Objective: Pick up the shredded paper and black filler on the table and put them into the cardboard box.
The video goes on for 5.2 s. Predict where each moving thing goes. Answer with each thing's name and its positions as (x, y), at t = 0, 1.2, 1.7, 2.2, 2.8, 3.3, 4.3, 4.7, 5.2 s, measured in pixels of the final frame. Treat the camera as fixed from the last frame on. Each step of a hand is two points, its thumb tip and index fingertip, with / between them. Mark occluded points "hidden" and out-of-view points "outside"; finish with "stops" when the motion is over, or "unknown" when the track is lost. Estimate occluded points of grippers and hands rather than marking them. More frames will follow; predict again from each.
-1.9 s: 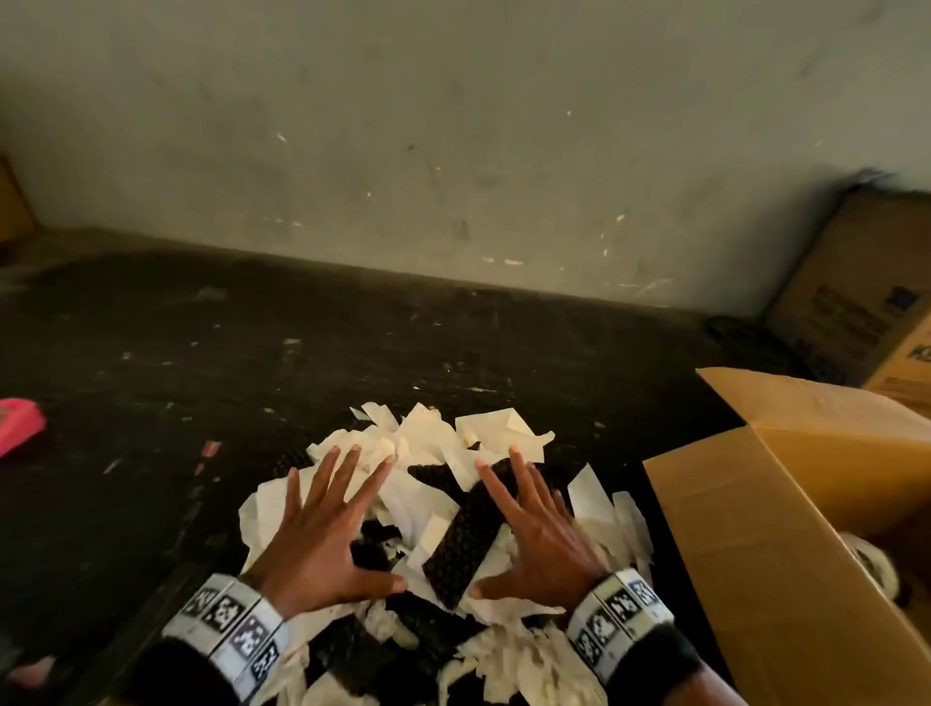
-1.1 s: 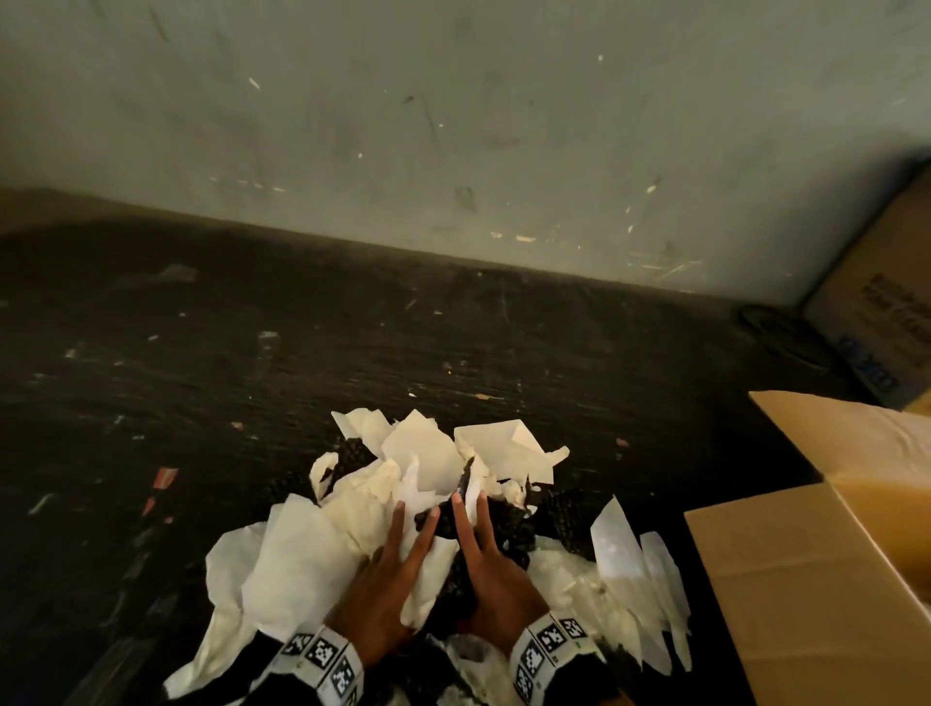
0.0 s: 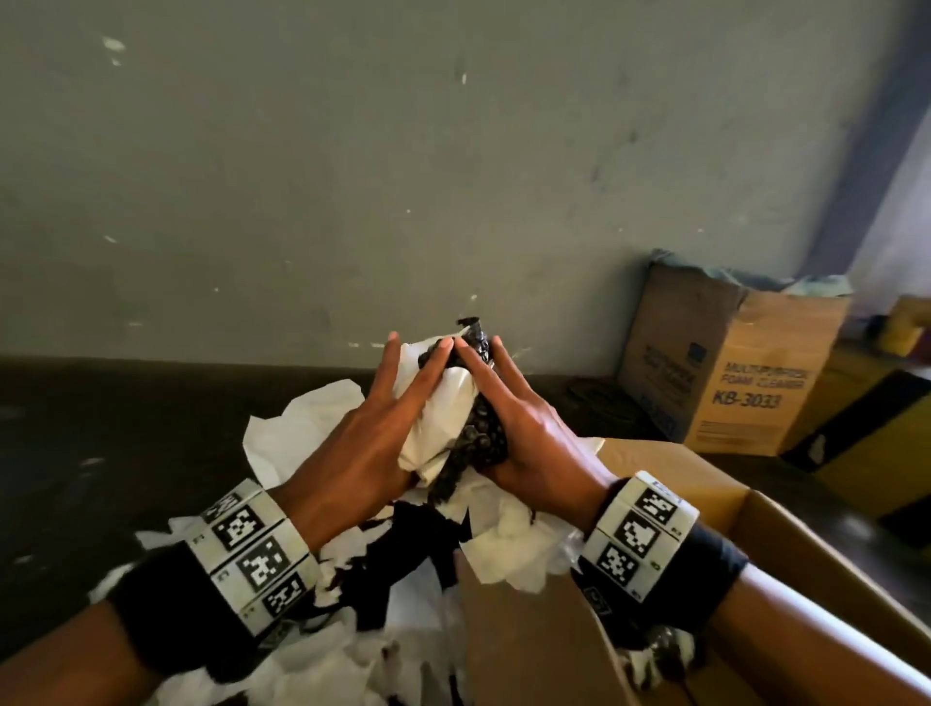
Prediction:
bunch of shredded paper and black filler: (448, 422) (717, 704) (717, 704) hidden hidden hidden hidden hidden hidden
bunch of shredded paper and black filler: hidden hidden hidden outside outside outside (501, 488) (718, 528) (722, 683)
left hand: (465, 478)/(443, 333) (782, 522)/(736, 461) (362, 546)/(360, 484) outside outside/(144, 664) outside/(152, 635) (494, 507)/(515, 386) (743, 583)/(742, 448) (764, 652)/(737, 604)
right hand: (463, 452)/(462, 335) (745, 592)/(695, 523) (428, 537)/(413, 457) outside/(254, 697) outside/(179, 650) outside (502, 513)/(514, 384) (754, 559)/(720, 474) (815, 596)/(759, 560)

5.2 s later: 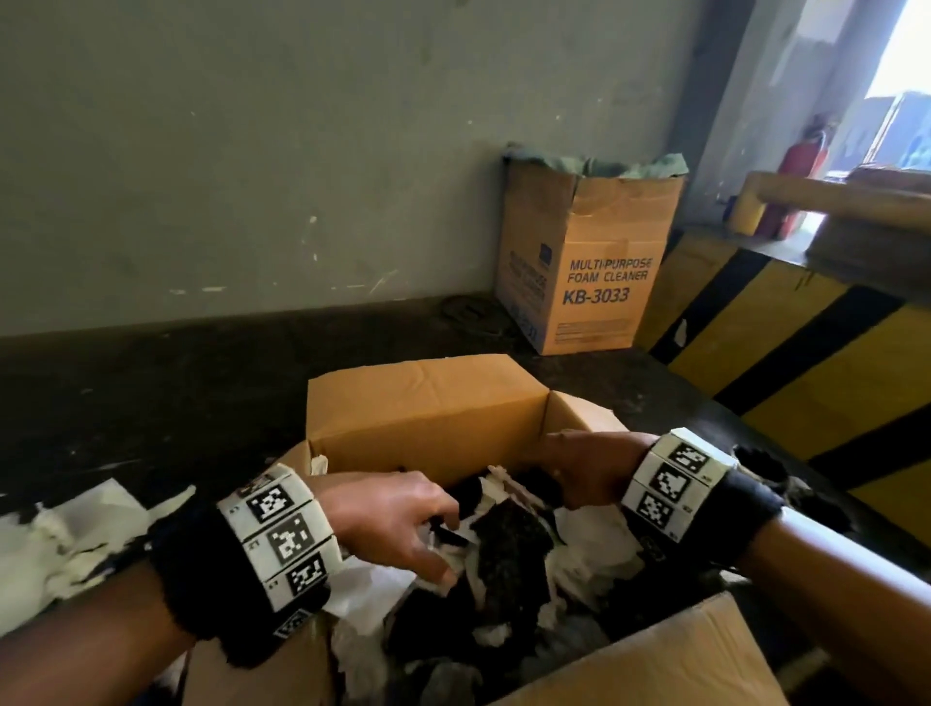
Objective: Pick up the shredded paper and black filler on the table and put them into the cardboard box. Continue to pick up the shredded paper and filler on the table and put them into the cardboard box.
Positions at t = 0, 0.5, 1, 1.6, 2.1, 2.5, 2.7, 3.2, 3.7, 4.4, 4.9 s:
bunch of white shredded paper: hidden (40, 599) (40, 599) (10, 640) (25, 618) (23, 635) (4, 639) outside (210, 382) (481, 553) (437, 592)
left hand: (460, 573)/(469, 521) outside/(9, 559) outside outside outside outside outside outside (43, 424)/(46, 290) (445, 591)/(452, 508) (392, 586)/(410, 530)
right hand: (557, 494)/(521, 466) (229, 548)/(179, 479) outside/(81, 568) outside/(27, 633) outside/(12, 520) outside outside outside (86, 460)/(59, 281) (563, 566)/(522, 472) (416, 589)/(384, 516)

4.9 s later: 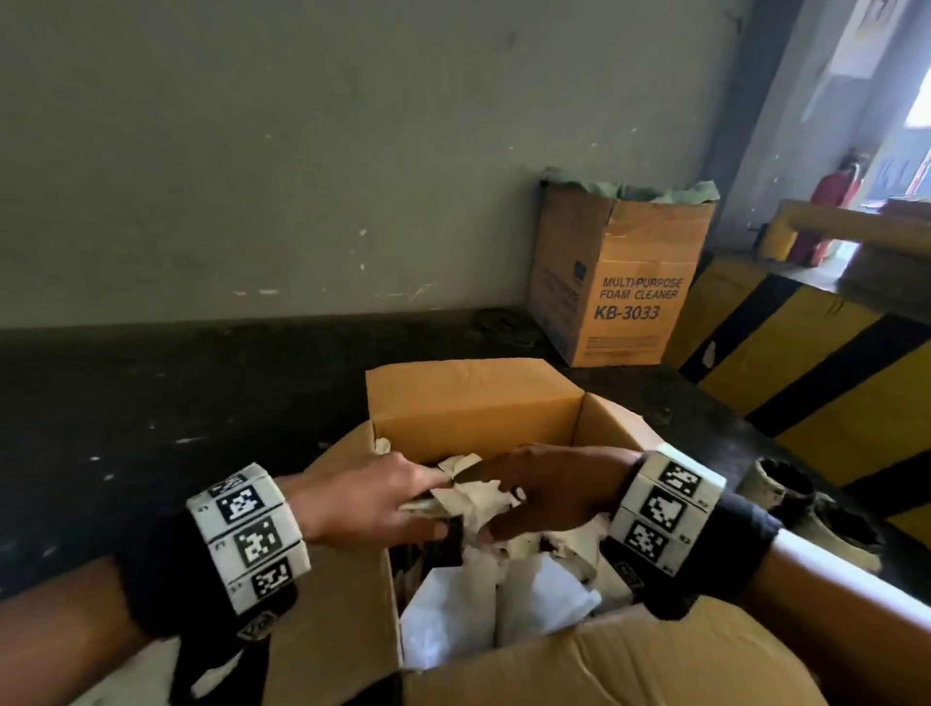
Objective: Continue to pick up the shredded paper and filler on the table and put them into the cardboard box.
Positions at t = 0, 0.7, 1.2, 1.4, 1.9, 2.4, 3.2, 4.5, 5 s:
bunch of white shredded paper: (480, 560) (476, 512) (476, 512) (476, 512) hidden hidden hidden hidden hidden
bunch of paper scraps and bubble wrap: hidden outside outside outside outside outside outside (473, 536) (473, 536)
left hand: (459, 527)/(470, 490) outside outside outside outside outside outside (338, 521)/(366, 414) outside
right hand: (480, 530)/(449, 475) outside/(19, 671) outside/(54, 646) (0, 703)/(113, 567) (34, 697)/(77, 554) outside/(3, 552) outside (405, 468)/(378, 407) (60, 679)/(107, 579)

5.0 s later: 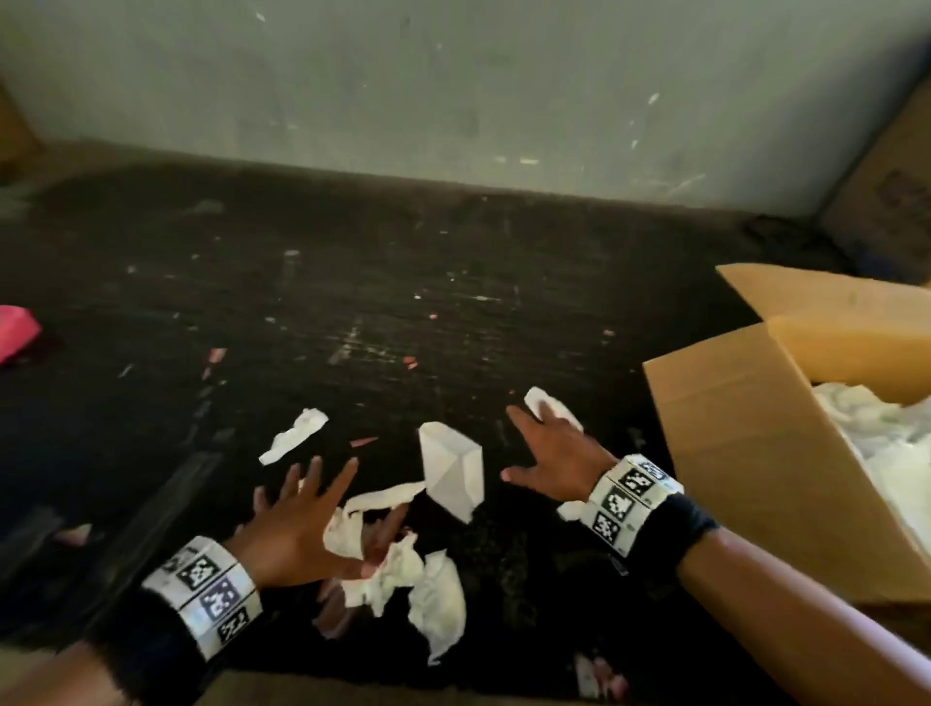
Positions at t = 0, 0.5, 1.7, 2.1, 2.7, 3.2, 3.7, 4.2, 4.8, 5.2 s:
small bunch of paper scraps and filler: (444, 524) (444, 524) (403, 504) (396, 505) (409, 503) (390, 497) (395, 474) (465, 394) outside (918, 430)
left hand: (382, 570)/(357, 455) (373, 486)/(359, 424) (388, 567)/(395, 447) (318, 611)/(365, 473) (339, 615)/(386, 477) (371, 587)/(398, 450) (398, 524)/(403, 424) (460, 439)/(482, 336) (908, 398)/outside (897, 450)/(859, 403)
right hand: (503, 473)/(511, 406) (485, 454)/(492, 452) (412, 549)/(427, 442) (496, 603)/(462, 469) (471, 581)/(473, 454) (395, 566)/(412, 438) (401, 501)/(408, 429) (473, 413)/(463, 351) outside/(923, 333) outside/(923, 434)

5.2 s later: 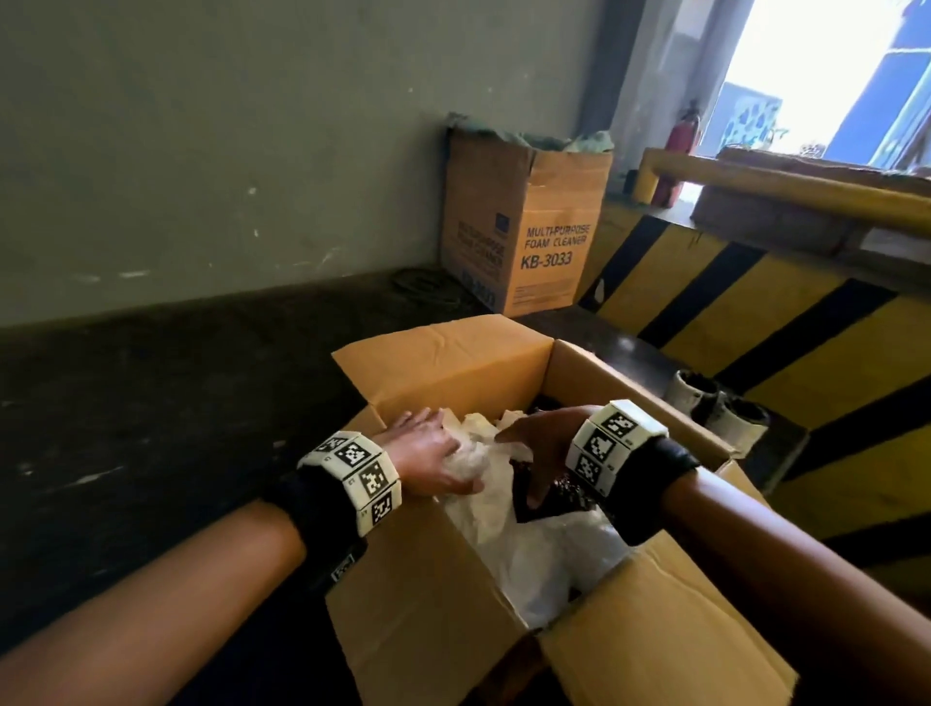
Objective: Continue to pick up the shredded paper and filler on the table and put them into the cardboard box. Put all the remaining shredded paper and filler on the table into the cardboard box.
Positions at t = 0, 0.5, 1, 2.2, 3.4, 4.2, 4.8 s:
crumpled white paper scrap: hidden outside outside (71, 656) (420, 437) hidden hidden
small white paper scrap: hidden outside outside (105, 564) (437, 448) hidden hidden
white paper strip: hidden hidden outside outside hidden outside (215, 610)
left hand: (481, 485)/(458, 444) (188, 538)/(193, 451) outside (38, 673)/(79, 639) (422, 453)/(421, 407) outside (251, 553)/(249, 541)
right hand: (535, 505)/(503, 448) (252, 477)/(244, 400) outside (200, 540)/(175, 488) (426, 466)/(444, 454) (394, 498)/(420, 471) (405, 507)/(437, 484)

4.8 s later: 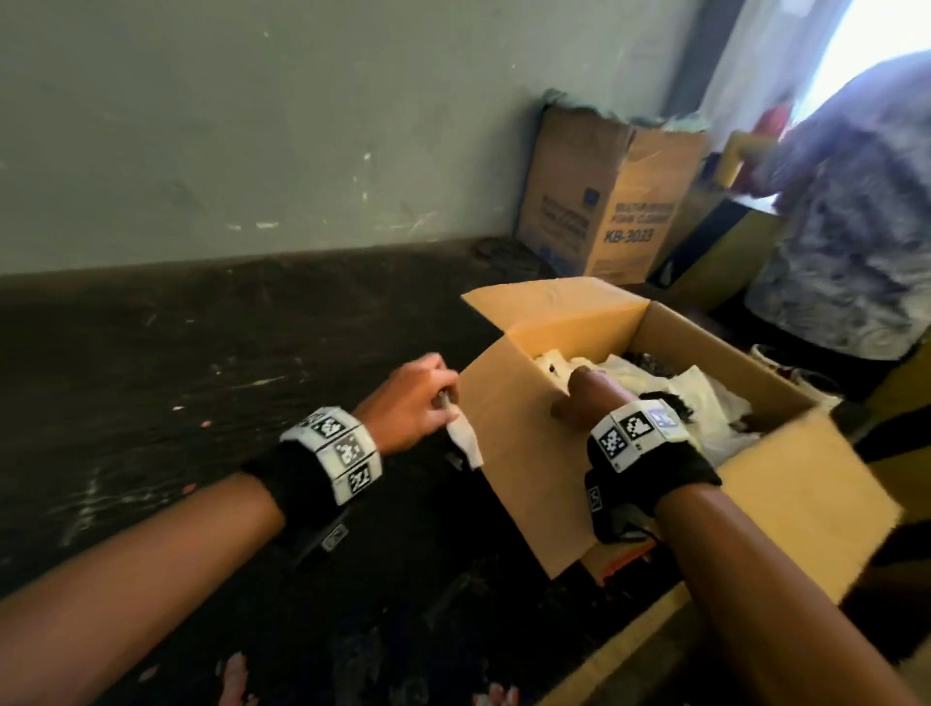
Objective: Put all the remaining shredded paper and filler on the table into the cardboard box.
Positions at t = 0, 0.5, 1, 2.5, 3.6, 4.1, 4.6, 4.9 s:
open cardboard box: (647, 429) (647, 429) (612, 432) (441, 460) stops
white paper strip: (461, 434) (590, 389) hidden hidden hidden hidden hidden hidden
left hand: (457, 414)/(453, 407) (587, 392)/(579, 394) (546, 398)/(528, 409) (378, 492)/(382, 440) (445, 467)/(401, 404) (460, 504)/(423, 419) (466, 526)/(411, 420) (461, 519)/(407, 417)
right hand: (556, 402)/(575, 392) (593, 451)/(603, 444) (564, 454)/(567, 441) (443, 456)/(414, 386) (441, 488)/(392, 409) (483, 493)/(418, 413) (471, 491)/(411, 418) (463, 485)/(404, 417)

